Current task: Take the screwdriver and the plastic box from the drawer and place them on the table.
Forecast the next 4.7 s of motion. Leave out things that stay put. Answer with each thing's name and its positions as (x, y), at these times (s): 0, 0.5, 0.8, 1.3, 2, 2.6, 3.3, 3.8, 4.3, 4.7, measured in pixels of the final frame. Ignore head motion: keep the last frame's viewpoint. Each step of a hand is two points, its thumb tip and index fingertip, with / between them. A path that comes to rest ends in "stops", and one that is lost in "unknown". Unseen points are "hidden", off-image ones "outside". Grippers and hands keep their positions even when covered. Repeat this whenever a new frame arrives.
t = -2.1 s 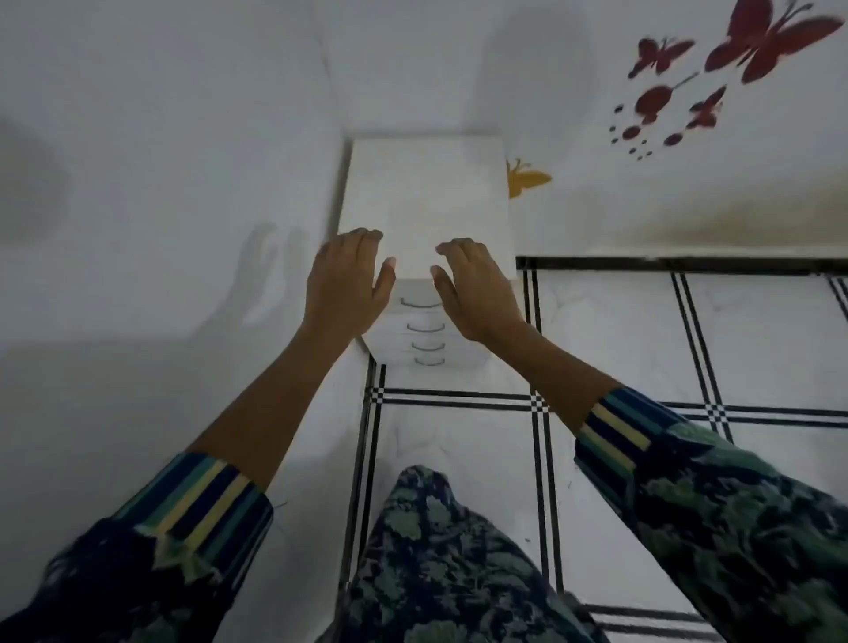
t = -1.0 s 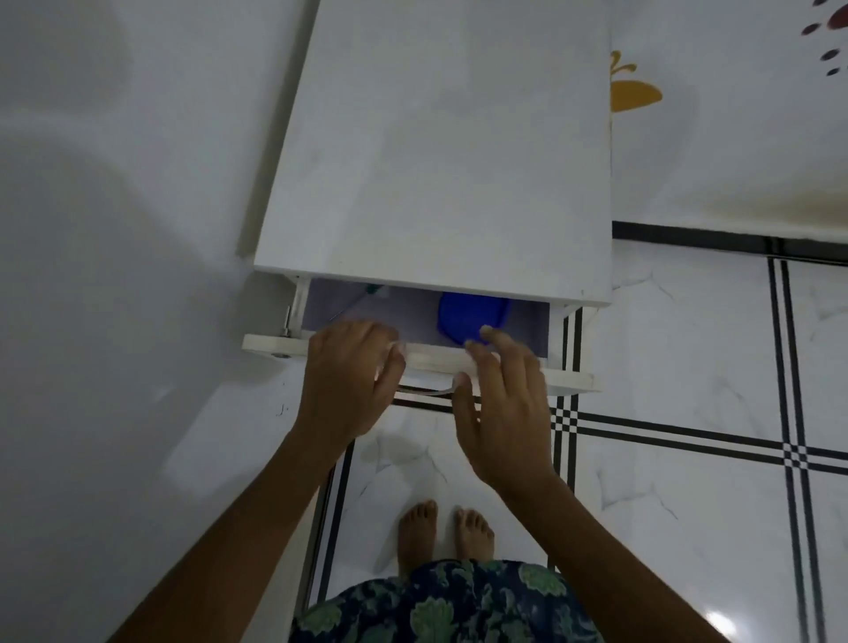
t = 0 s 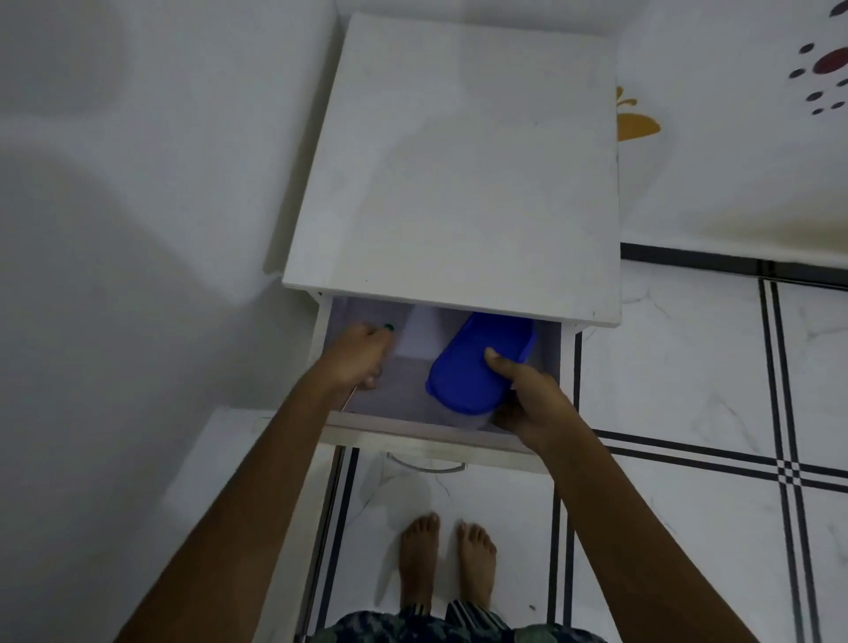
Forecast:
white drawer with metal handle: (437, 395) (427, 374) (414, 337) (422, 320) (418, 294) stops
green-handled screwdriver: (384, 331) (363, 450) (377, 394) (396, 353) outside hidden hidden outside outside outside
oval plastic box with blue lid: (480, 362) (483, 425) (486, 367) (495, 333) outside hidden hidden outside outside outside
left hand: (390, 333)/(391, 345) (365, 414)/(382, 423) (369, 362)/(389, 366) (383, 309)/(401, 314) outside unknown
right hand: (481, 359)/(486, 366) (497, 423)/(482, 415) (499, 368)/(491, 357) (508, 331)/(498, 323) outside unknown

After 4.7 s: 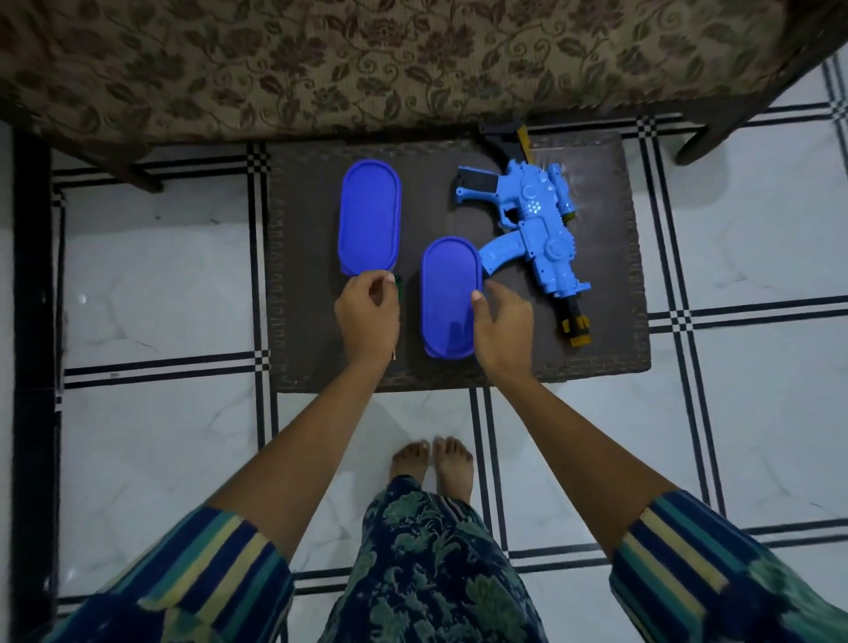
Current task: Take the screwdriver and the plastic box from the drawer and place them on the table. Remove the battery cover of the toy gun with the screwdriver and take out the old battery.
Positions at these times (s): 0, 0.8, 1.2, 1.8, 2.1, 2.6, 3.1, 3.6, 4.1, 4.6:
oval plastic box with blue lid: (450, 297) (444, 325) stops
oval plastic box with blue lid: (370, 217) (370, 217) (370, 217) (370, 217) (370, 217) (370, 217) (370, 217) (370, 217) (356, 233) (369, 225)
left hand: (388, 276)/(391, 276) (696, 287)/(641, 293) outside outside outside outside (493, 110)/(495, 147) (440, 191)/(440, 216) (412, 248)/(409, 272) (391, 199)/(386, 220)
right hand: (476, 292)/(483, 286) outside/(836, 316) outside outside outside outside (453, 72)/(444, 99) (417, 197)/(393, 225) (408, 246)/(372, 277) (397, 194)/(369, 227)

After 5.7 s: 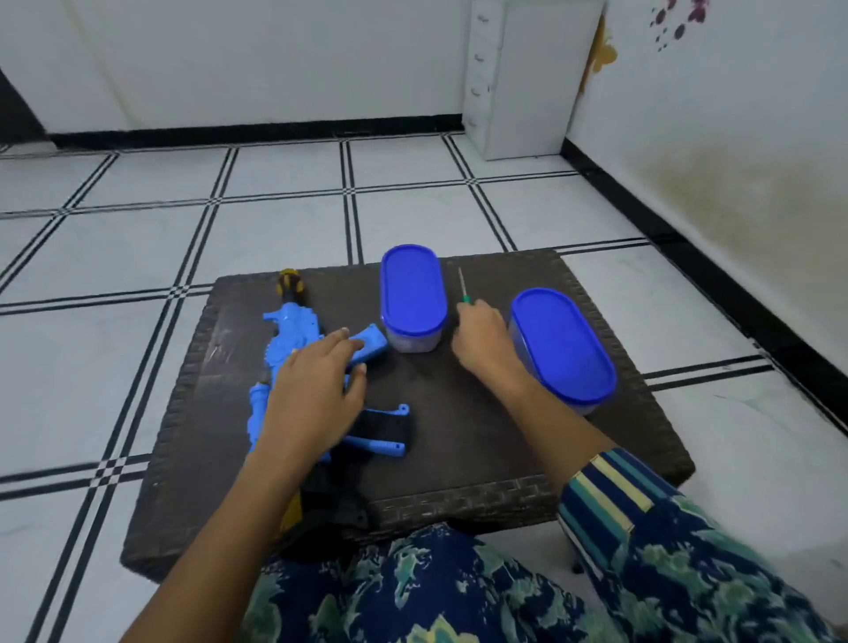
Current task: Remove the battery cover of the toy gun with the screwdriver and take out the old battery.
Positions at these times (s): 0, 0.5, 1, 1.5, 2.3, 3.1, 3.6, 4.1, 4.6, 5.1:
green-handled screwdriver: (466, 297) (463, 299) (436, 328) (363, 359) (316, 384) (317, 384) (305, 388) (316, 389) (311, 386) (307, 390)
blue toy gun: (294, 371) (290, 369) (296, 367) (252, 359) (240, 367) (235, 369) stops
left hand: (360, 368)/(358, 346) (354, 366)/(349, 341) (363, 402)/(327, 357) (258, 387)/(262, 342) (302, 434)/(296, 374) (296, 444)/(293, 386) stops
right hand: (463, 329)/(461, 319) (464, 319)/(461, 324) (444, 325)/(448, 312) (354, 342)/(356, 326) (302, 369)/(299, 331) (307, 372)/(297, 331) (287, 370)/(292, 349) (298, 358)/(301, 332) (303, 357)/(297, 329) (295, 367)/(293, 331)

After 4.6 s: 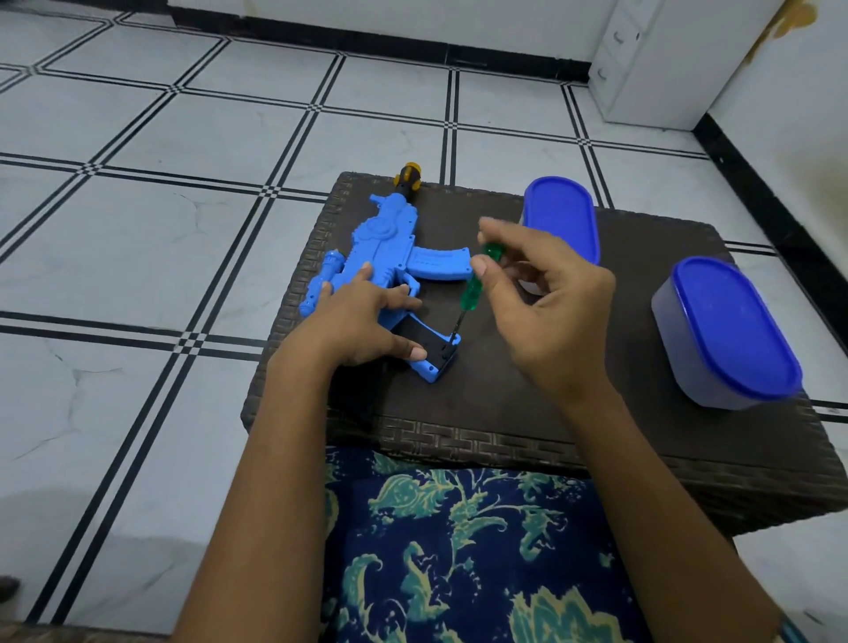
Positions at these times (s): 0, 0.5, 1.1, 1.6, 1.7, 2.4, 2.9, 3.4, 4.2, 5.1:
right hand: (486, 257)/(490, 223) (473, 266)/(483, 225) (476, 264)/(474, 239) (463, 266)/(463, 247) (451, 263)/(464, 253) (474, 261)/(481, 226) (477, 262)/(477, 231) (483, 258)/(478, 233) (470, 261)/(475, 236) (475, 260)/(478, 220)

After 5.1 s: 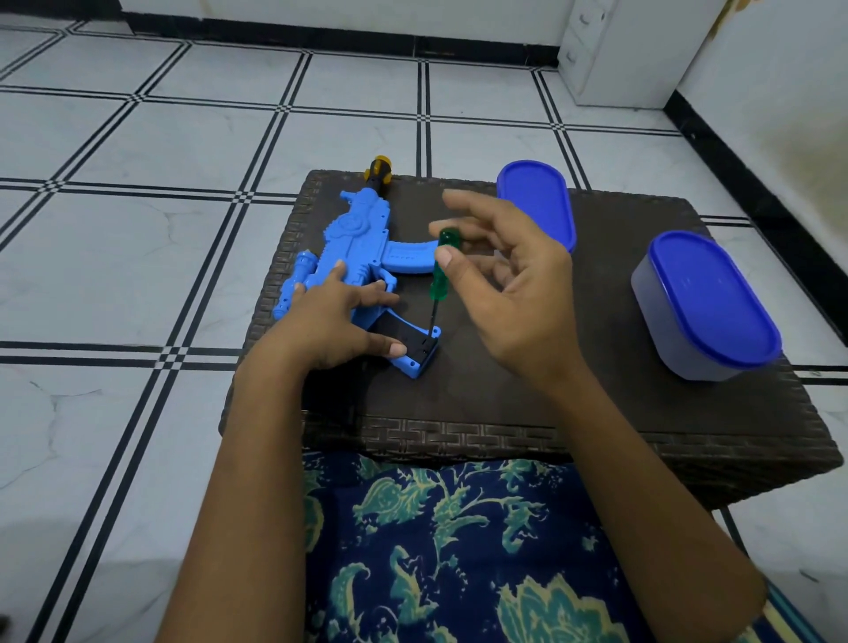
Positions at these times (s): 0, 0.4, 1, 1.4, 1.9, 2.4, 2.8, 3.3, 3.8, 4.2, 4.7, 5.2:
green-handled screwdriver: (439, 288) (435, 288) (436, 288) (440, 288) (441, 289) (441, 291) (440, 292) (440, 293) (451, 279) (456, 280) (447, 285) (446, 288)
right hand: (445, 249)/(444, 208) (436, 256)/(435, 222) (441, 253)/(436, 218) (447, 259)/(447, 206) (444, 261)/(444, 206) (450, 256)/(451, 207) (437, 256)/(453, 211) (436, 254)/(449, 221) (458, 241)/(475, 210) (461, 243)/(478, 211) (450, 250)/(464, 220) (451, 252)/(461, 223)

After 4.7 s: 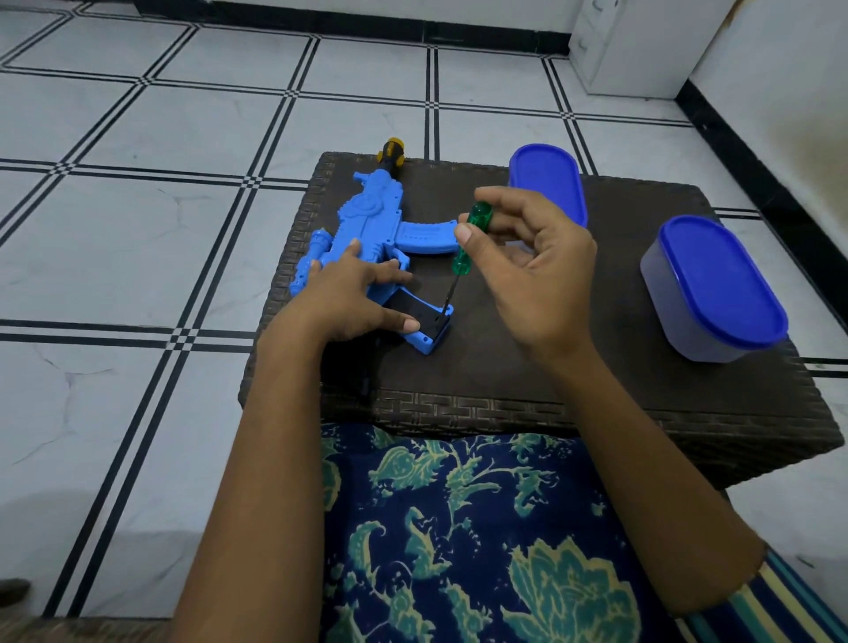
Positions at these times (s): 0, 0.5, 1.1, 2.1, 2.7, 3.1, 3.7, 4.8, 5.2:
green-handled screwdriver: (462, 261) (461, 264) (455, 266) (537, 247) (580, 286) (592, 277) (565, 313) (570, 319) (570, 319)
left hand: (419, 327)/(416, 269) (420, 327)/(416, 267) (420, 326)/(417, 269) (422, 321)/(420, 273) (520, 323)/(520, 296) (527, 328)/(513, 295) (501, 300)/(508, 297) (449, 335)/(406, 294) (443, 313)/(388, 325)
right hand: (467, 226)/(481, 197) (468, 228)/(478, 199) (451, 233)/(468, 204) (553, 201)/(569, 188) (606, 262)/(621, 258) (622, 260)/(641, 258) (575, 332)/(575, 317) (454, 328)/(434, 298) (450, 302)/(425, 283)

